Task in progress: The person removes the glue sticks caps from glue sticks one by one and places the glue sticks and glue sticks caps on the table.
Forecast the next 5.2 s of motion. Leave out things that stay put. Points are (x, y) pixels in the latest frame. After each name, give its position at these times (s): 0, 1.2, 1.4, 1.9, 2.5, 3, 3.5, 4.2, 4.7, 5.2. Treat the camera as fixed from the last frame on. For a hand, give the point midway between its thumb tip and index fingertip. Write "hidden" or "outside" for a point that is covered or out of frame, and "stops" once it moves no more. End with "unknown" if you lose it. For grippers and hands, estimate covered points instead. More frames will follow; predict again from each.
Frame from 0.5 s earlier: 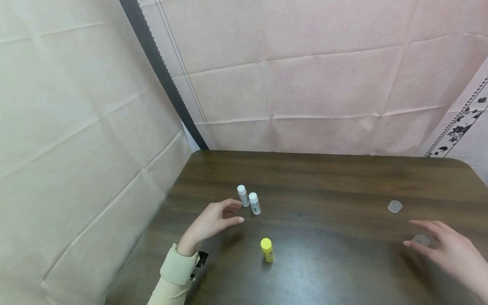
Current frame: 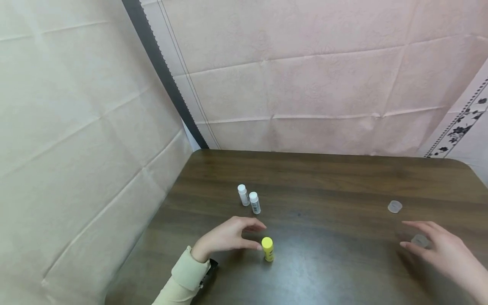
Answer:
yellow glue stick: (268, 253) (271, 252) (270, 246) (260, 208) (253, 192) (267, 177) (282, 183) (307, 189) (309, 194) (307, 196)
yellow glue stick cap: (267, 244) (270, 243) (270, 236) (262, 200) (260, 185) (278, 176) (294, 184) (320, 192) (321, 196) (319, 197)
left hand: (262, 238) (273, 258) (272, 251) (262, 217) (255, 200) (264, 182) (278, 187) (301, 191) (303, 194) (300, 197)
right hand: (401, 232) (390, 237) (390, 236) (395, 228) (398, 230) (401, 230) (375, 207) (314, 196) stops

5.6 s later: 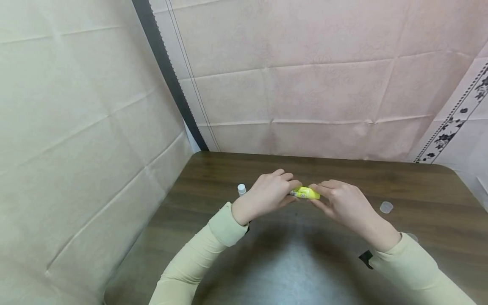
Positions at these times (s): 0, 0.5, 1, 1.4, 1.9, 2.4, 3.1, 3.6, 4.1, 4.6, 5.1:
yellow glue stick: (301, 192) (301, 190) (300, 193) (299, 194) (301, 195) (270, 182) (264, 181) (260, 183) (256, 184) (237, 184) hidden
yellow glue stick cap: (313, 194) (314, 193) (313, 195) (312, 196) (315, 197) (352, 180) (369, 179) (407, 205) (402, 239) (403, 262) hidden
left hand: (295, 195) (295, 193) (294, 195) (291, 196) (292, 197) (268, 185) (261, 183) (258, 185) (254, 186) (241, 188) unknown
right hand: (309, 194) (309, 192) (308, 196) (308, 198) (311, 199) (343, 180) (361, 182) (399, 204) (397, 237) (400, 261) unknown

